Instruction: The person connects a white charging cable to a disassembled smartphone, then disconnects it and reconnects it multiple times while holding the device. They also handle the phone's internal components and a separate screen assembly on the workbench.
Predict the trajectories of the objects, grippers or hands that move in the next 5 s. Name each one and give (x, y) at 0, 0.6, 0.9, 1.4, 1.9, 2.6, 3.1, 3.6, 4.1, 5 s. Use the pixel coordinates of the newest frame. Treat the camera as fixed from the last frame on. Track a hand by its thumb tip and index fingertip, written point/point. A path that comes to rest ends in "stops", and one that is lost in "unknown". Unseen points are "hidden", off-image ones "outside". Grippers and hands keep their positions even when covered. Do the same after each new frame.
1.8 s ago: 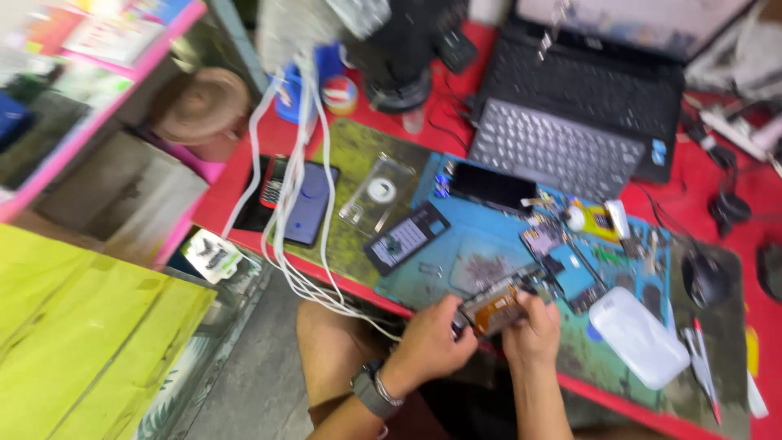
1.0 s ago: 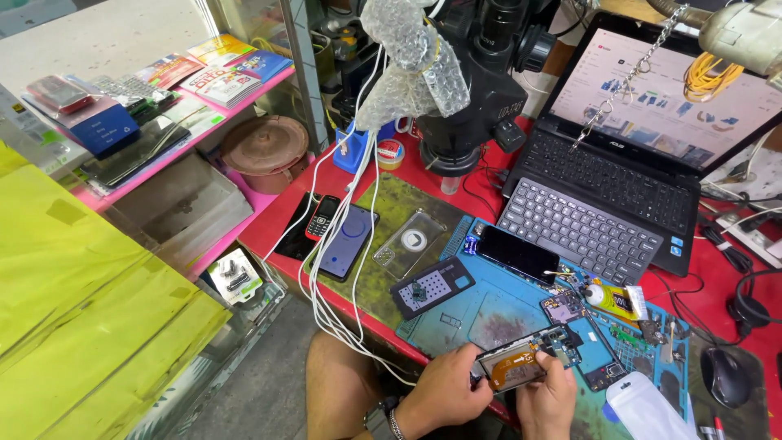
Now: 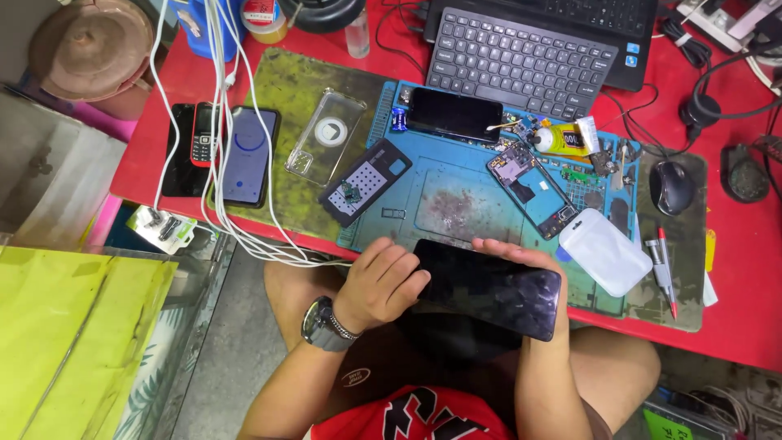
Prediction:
disassembled smartphone with orange flex cable: (486, 288) (476, 234) (480, 234) (493, 230) (494, 231) (503, 228) (481, 235) (465, 221) stops
white charging cable: (293, 262) (311, 269) (312, 267) (321, 264) (326, 265) (328, 267) (285, 298) (264, 247) stops
small blue charging port board: hidden (433, 268) (437, 268) (453, 267) (456, 269) (469, 266) (477, 281) (466, 262) (469, 263) hidden
left hand: (422, 290)/(425, 272) (447, 270)/(440, 258) (445, 268)/(441, 253) (444, 270)/(440, 259) (443, 271)/(446, 260) (443, 286)/(440, 276) (331, 388)/(332, 389) (435, 285)/(438, 268) (451, 269)/(456, 245) (470, 258)/(467, 260)
right hand: (510, 294)/(511, 253) (445, 270)/(456, 242) (448, 266)/(455, 241) (461, 261)/(471, 240) (461, 265)/(473, 241) (471, 258)/(481, 240) (480, 275)/(472, 255) (473, 258)/(488, 231) (485, 261)/(488, 239) (486, 262)/(484, 256)

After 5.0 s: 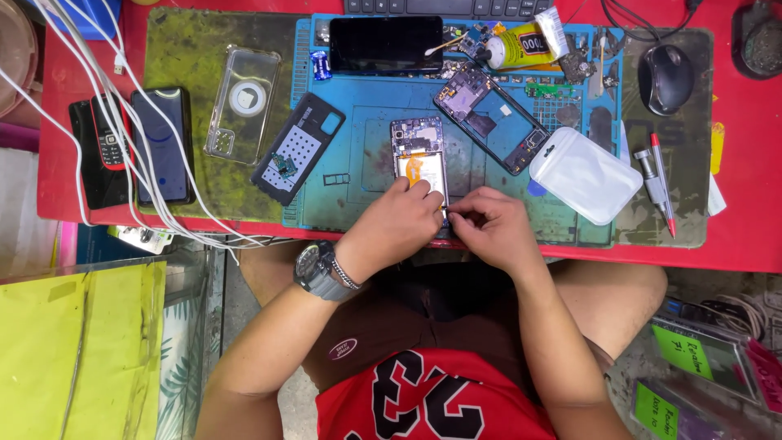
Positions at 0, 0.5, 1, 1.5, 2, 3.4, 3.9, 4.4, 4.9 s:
left hand: (434, 216)/(431, 217) (436, 217)/(430, 219) (432, 220)/(429, 215) (438, 230)/(435, 222) (434, 230)/(435, 222) (433, 232)/(437, 224) (433, 230)/(435, 225) (431, 231)/(434, 227) (427, 230)/(426, 222)

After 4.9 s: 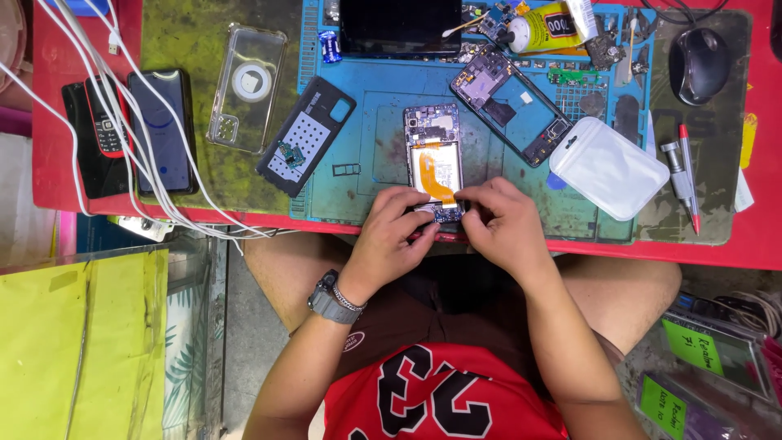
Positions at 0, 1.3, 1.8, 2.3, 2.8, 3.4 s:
right hand: (471, 210)/(458, 197) (456, 226)/(452, 214) (454, 225)/(451, 215) (454, 230)/(452, 217) (454, 233)/(450, 208) (455, 236)/(453, 212)

